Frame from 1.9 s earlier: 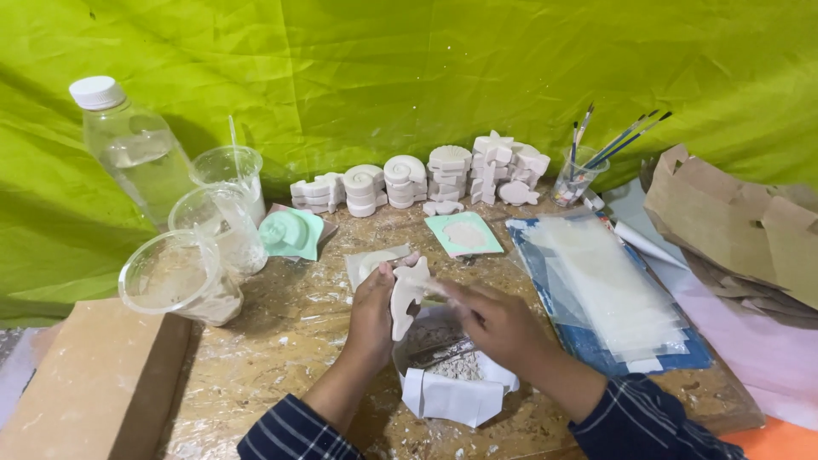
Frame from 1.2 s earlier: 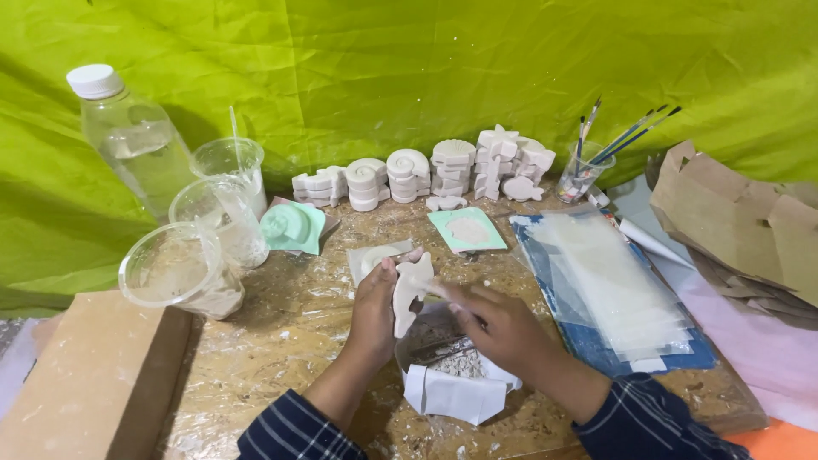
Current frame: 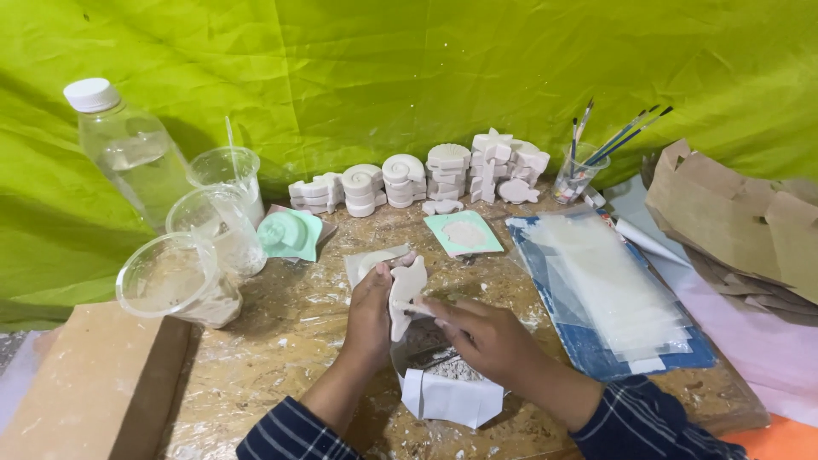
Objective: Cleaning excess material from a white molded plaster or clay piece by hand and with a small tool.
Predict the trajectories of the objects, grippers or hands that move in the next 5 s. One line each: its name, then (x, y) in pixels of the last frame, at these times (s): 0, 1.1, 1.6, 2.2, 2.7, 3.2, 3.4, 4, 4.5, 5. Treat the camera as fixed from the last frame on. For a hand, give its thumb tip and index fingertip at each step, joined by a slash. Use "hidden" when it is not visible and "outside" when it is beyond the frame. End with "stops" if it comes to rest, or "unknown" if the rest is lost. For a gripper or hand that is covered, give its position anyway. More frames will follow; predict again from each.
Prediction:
white plaster dolphin: (406, 294) (402, 290) (403, 289) (399, 290) (396, 288) (393, 286) (392, 286) (395, 290) stops
small flat scraping tool: (424, 310) (426, 314) (428, 302) (437, 278) (438, 281) (440, 279) (432, 293) (436, 279) (436, 288) (425, 318)
left hand: (384, 265)/(411, 255) (377, 264)/(405, 260) (380, 262)/(410, 253) (374, 263)/(407, 260) (369, 262)/(402, 259) (367, 261)/(401, 256) (364, 259)/(401, 254) (374, 261)/(402, 250) (376, 260)/(408, 251) (381, 262)/(407, 261)
right hand: (449, 325)/(426, 292) (441, 327)/(414, 300) (451, 321)/(429, 289) (459, 303)/(433, 271) (459, 305)/(431, 275) (460, 298)/(441, 270) (453, 313)/(428, 287) (460, 302)/(437, 272) (457, 307)/(431, 279) (440, 330)/(419, 305)

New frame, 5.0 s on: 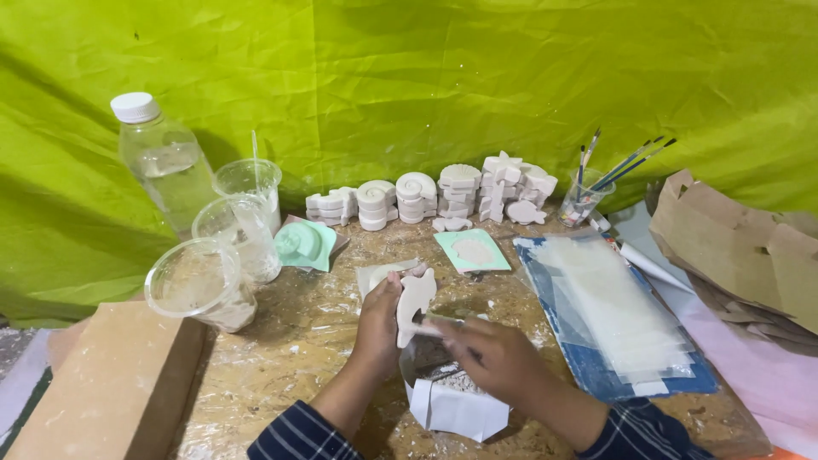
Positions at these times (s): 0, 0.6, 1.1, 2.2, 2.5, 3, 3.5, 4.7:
white plaster dolphin: (413, 303) (407, 300) (419, 306) (444, 307) (436, 301) (422, 277) (425, 278) (421, 291)
small flat scraping tool: (436, 331) (430, 331) (472, 295) (487, 288) (506, 274) (494, 271) (464, 293) (454, 287)
left hand: (396, 274)/(419, 275) (388, 272)/(415, 268) (405, 274)/(430, 259) (453, 328)/(452, 279) (447, 320)/(445, 271) (430, 290)/(394, 266) (422, 287)/(419, 265) (405, 278)/(425, 272)
right hand: (450, 343)/(430, 318) (453, 350)/(430, 319) (474, 316)/(468, 277) (465, 307)/(458, 313) (481, 295)/(468, 283) (502, 282)/(500, 258) (471, 308)/(462, 290) (471, 310)/(461, 290)

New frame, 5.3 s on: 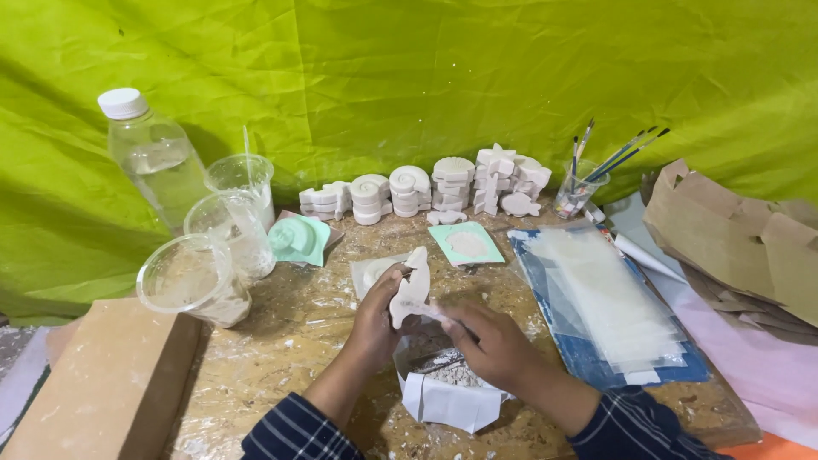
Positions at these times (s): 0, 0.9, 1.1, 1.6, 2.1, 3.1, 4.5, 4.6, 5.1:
small flat scraping tool: (432, 313) (429, 318) (441, 298) (440, 301) (444, 302) (437, 316) (449, 288) (452, 284) (446, 289)
left hand: (399, 274)/(416, 269) (397, 273)/(412, 273) (396, 276)/(402, 265) (397, 277)/(414, 267) (398, 279)/(413, 279) (403, 277)/(426, 259) (405, 286)/(421, 258) stops
right hand: (452, 324)/(441, 303) (444, 334)/(437, 333) (455, 318)/(447, 311) (457, 320)/(450, 311) (459, 320)/(451, 314) (454, 334)/(444, 331) (459, 311)/(457, 305) (466, 304)/(463, 297) (462, 312)/(459, 304)

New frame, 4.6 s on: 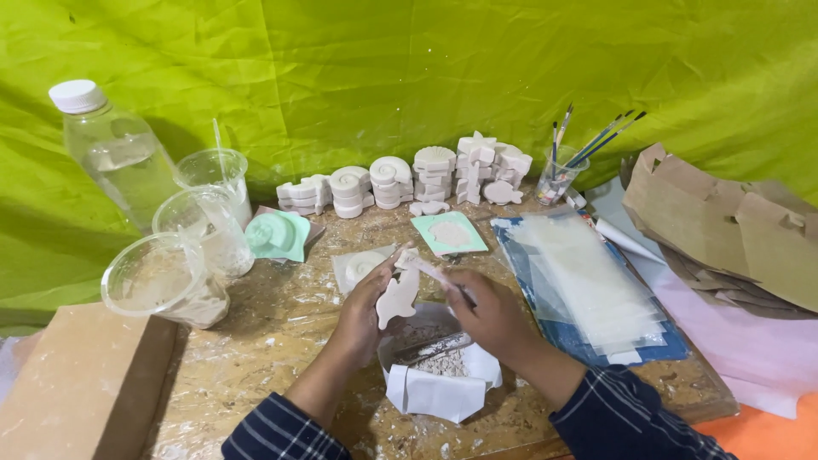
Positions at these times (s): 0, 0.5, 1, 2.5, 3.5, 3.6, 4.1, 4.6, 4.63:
small flat scraping tool: (433, 273) (428, 278) (427, 282) (424, 283) (415, 312) (418, 292) (421, 298) (403, 315) (413, 309)
right hand: (448, 293)/(445, 286) (444, 301)/(441, 293) (442, 303)/(439, 296) (440, 310)/(433, 303) (428, 325)/(420, 317) (437, 310)/(430, 304) (433, 315)/(426, 306) (426, 328)/(417, 323) (432, 319)/(422, 313)

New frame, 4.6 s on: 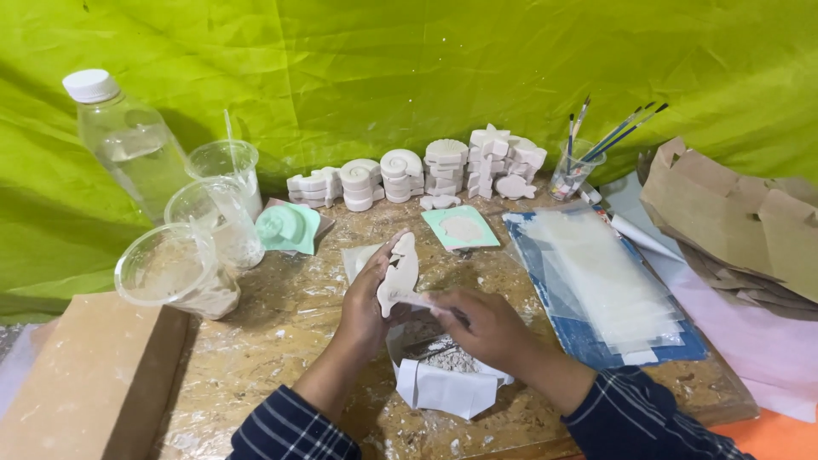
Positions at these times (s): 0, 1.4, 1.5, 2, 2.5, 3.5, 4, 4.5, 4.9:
small flat scraping tool: (424, 303) (420, 312) (432, 293) (415, 309) (435, 286) (427, 298) (408, 315) (418, 311) (434, 294)

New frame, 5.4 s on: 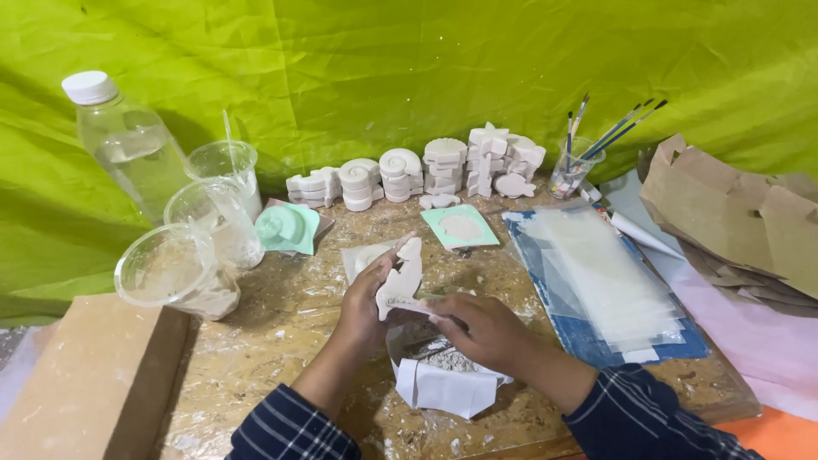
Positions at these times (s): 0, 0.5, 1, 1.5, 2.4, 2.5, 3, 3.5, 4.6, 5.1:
white plaster dolphin: (403, 280) (409, 283) (417, 290) (411, 288) (413, 287) (415, 288) (412, 288) (406, 288) (403, 281) (405, 277)
small flat scraping tool: (417, 307) (444, 269) (447, 266) (436, 284) (443, 266) (446, 268) (443, 265) (430, 277) (415, 288) (405, 304)
left hand: (389, 268)/(407, 238) (393, 269)/(417, 241) (399, 277)/(417, 253) (400, 284)/(416, 252) (398, 278)/(414, 252) (397, 278)/(412, 254) (394, 277)/(412, 252) (393, 280)/(410, 257) (387, 265)/(407, 246) (390, 261)/(411, 238)
right hand: (439, 323)/(429, 313) (455, 293)/(455, 280) (466, 284)/(462, 273) (453, 303)/(446, 294) (454, 293)/(450, 284) (458, 291)/(456, 284) (455, 284)/(454, 278) (449, 292)/(446, 288) (434, 308)/(433, 303) (429, 328)/(421, 316)

